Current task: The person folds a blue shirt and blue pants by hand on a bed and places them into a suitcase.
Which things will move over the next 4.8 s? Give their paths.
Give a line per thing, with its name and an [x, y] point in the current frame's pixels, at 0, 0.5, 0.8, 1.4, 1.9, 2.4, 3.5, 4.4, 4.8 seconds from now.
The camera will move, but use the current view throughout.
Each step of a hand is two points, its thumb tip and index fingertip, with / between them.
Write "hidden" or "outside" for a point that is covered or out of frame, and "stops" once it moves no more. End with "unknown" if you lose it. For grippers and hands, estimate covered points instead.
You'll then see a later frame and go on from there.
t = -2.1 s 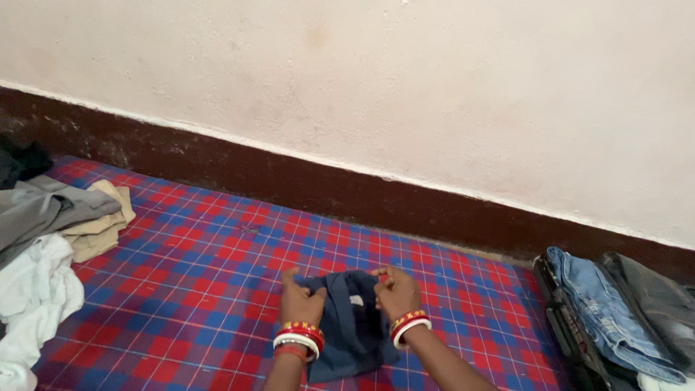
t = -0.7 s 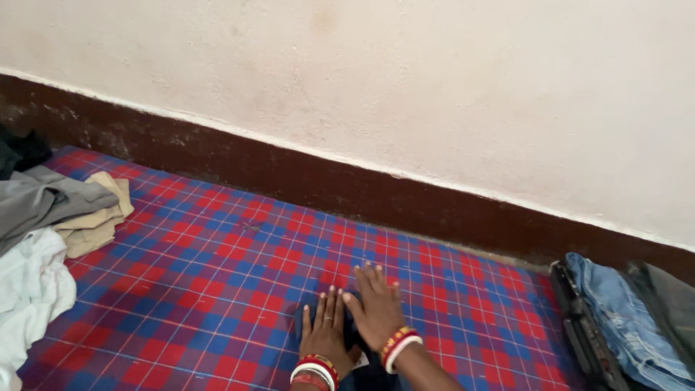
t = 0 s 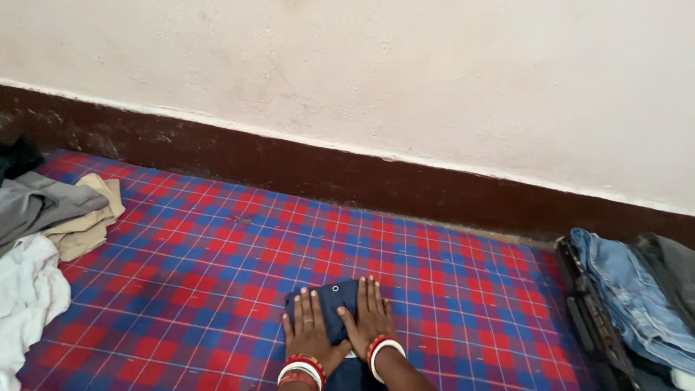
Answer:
navy blue shirt: [338, 326] [352, 336] [347, 337] [491, 354] outside outside outside outside hidden
left hand: [348, 345]/[311, 293] [332, 326]/[280, 309] [315, 330]/[285, 336] [463, 284]/[467, 265] outside outside outside outside/[690, 359] [563, 314]/[558, 304]
right hand: [340, 307]/[366, 277] [379, 346]/[406, 314] [368, 363]/[382, 348] [469, 306]/[460, 276] outside outside outside [689, 369]/[676, 348] [539, 313]/[520, 277]

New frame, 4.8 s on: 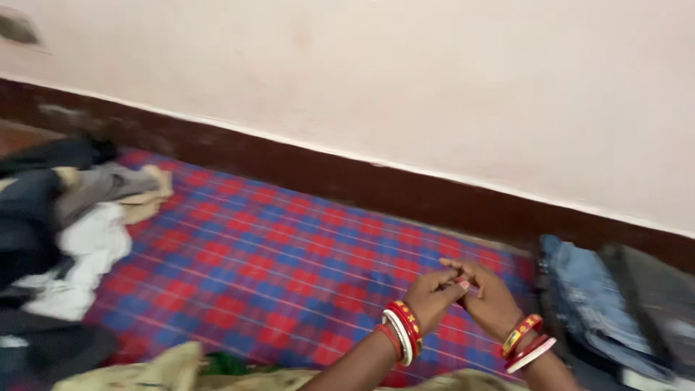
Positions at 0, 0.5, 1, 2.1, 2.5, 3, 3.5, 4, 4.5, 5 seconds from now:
dark blue pants: hidden outside outside outside outside outside outside [39, 240] [116, 185] [316, 186]
black jeans: [54, 345] [54, 345] [54, 345] outside outside [39, 309] outside outside outside [16, 254]
white garment: [89, 252] [89, 252] [70, 265] [99, 268] stops
left hand: [463, 288]/[467, 284] [199, 244]/[209, 243] [15, 306]/[11, 308] outside outside [2, 331]/[17, 327] [106, 263]/[74, 243] [154, 252]/[133, 233] [140, 249]/[145, 246] [50, 239]/[47, 241]
right hand: [449, 289]/[440, 261] [202, 276]/[202, 240] [35, 316]/[29, 289] outside outside [108, 238]/[104, 241] [43, 256]/outside [65, 272]/[77, 238] [200, 160]/[214, 177] [431, 112]/[419, 125]

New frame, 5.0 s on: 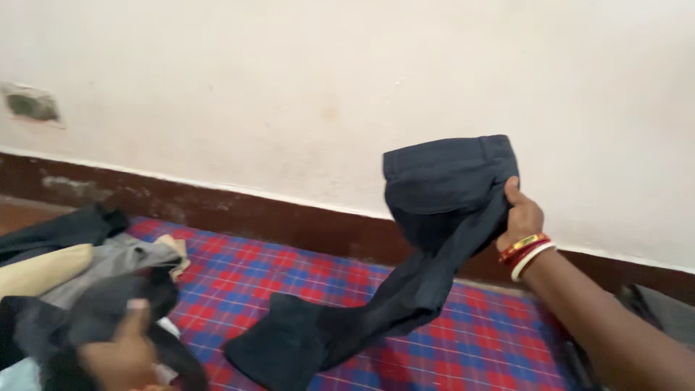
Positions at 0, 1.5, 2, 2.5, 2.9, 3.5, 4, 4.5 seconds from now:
dark blue pants: [429, 244] [460, 327] [474, 349] [485, 375] [473, 375] [411, 376] [441, 346] [368, 297]
black jeans: [109, 320] hidden hidden outside hidden hidden hidden hidden
left hand: [133, 303]/[128, 305] [423, 212]/[421, 204] [417, 226]/[425, 220] [425, 245]/[426, 246] [439, 241]/[432, 230] [340, 211]/[322, 203] [412, 193]/[408, 195] [357, 163]/[353, 154]
right hand: [514, 175]/[494, 185] [470, 230]/[429, 245] [447, 254]/[447, 220] [445, 277]/[444, 223] [442, 292]/[445, 212] [458, 382]/[474, 367] [411, 371]/[426, 303] [385, 317]/[380, 314]

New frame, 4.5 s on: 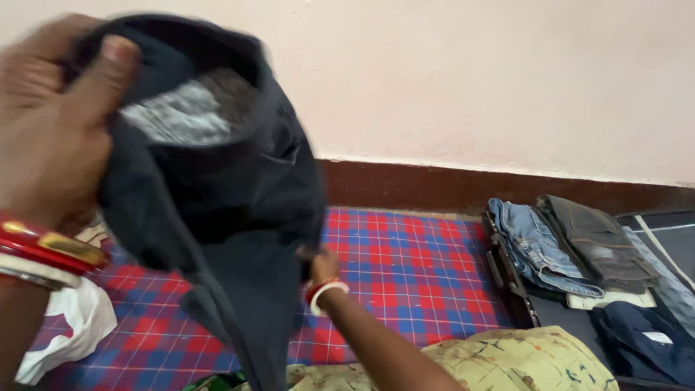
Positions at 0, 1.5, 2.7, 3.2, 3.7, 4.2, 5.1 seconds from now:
dark blue pants: [233, 223] [260, 270] [278, 269] [277, 258] [278, 266] [278, 257] [256, 271]
left hand: [137, 50]/[141, 43] [127, 274]/[97, 255] [315, 298]/[294, 265] [356, 268]/[337, 241] [352, 260]/[330, 239] [351, 268]/[327, 238] [224, 251]/[210, 233]
right hand: [304, 249]/[301, 247] [313, 303]/[306, 290] [399, 273]/[415, 238] [408, 243]/[418, 236] [450, 244]/[450, 223] [362, 247]/[364, 219] [250, 263]/[266, 240]

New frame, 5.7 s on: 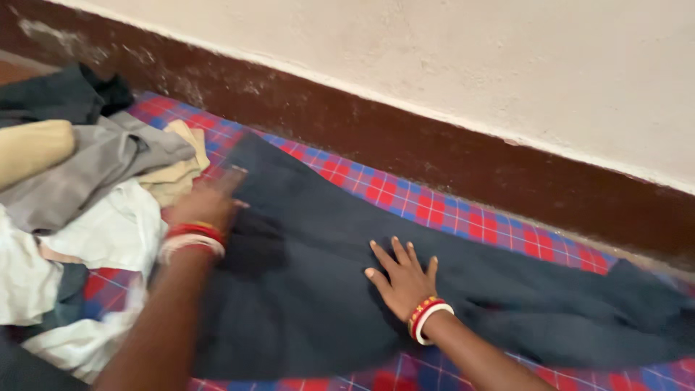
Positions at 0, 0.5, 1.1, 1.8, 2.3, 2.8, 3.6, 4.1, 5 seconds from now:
dark blue pants: [364, 282] [328, 268] [315, 256] [319, 256] [337, 263] [332, 266] [339, 279] [349, 274] [471, 286]
left hand: [244, 206]/[237, 172] [398, 290]/[370, 248] [389, 336]/[406, 291] [380, 344]/[413, 329] [379, 356]/[412, 344] [395, 320]/[404, 322] [409, 375]/[412, 351] [421, 386]/[417, 355] [526, 301]/[510, 238]
right hand: [371, 274]/[378, 247] [371, 301]/[378, 257] [607, 390]/[607, 367] [681, 365]/[676, 343] outside [678, 380]/[677, 367] [632, 343]/[631, 323] [620, 341]/[639, 318] outside

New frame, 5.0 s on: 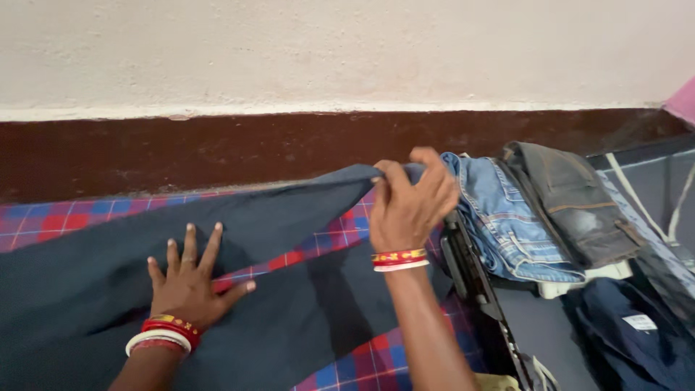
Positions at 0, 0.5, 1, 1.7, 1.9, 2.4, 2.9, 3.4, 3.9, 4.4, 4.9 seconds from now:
dark blue pants: [185, 304] [166, 309] [152, 311] [174, 316] [178, 315] [127, 336] [51, 356] stops
left hand: [253, 290]/[221, 229] [261, 287]/[236, 237] [242, 277]/[248, 239] [243, 286]/[212, 237] [222, 265]/[202, 237] [145, 302]/[118, 263] [143, 300]/[125, 267] [138, 305]/[127, 277] [137, 305]/[126, 278] [145, 302]/[132, 276] [146, 299]/[133, 273]
right hand: [377, 180]/[380, 168] [368, 223]/[401, 190] [403, 183]/[399, 167] [242, 261]/[250, 230] [247, 264]/[253, 230] [218, 269]/[232, 231] [153, 303]/[164, 262] [151, 307]/[162, 265] [149, 307]/[161, 266] [160, 302]/[168, 263] [161, 301]/[169, 261]

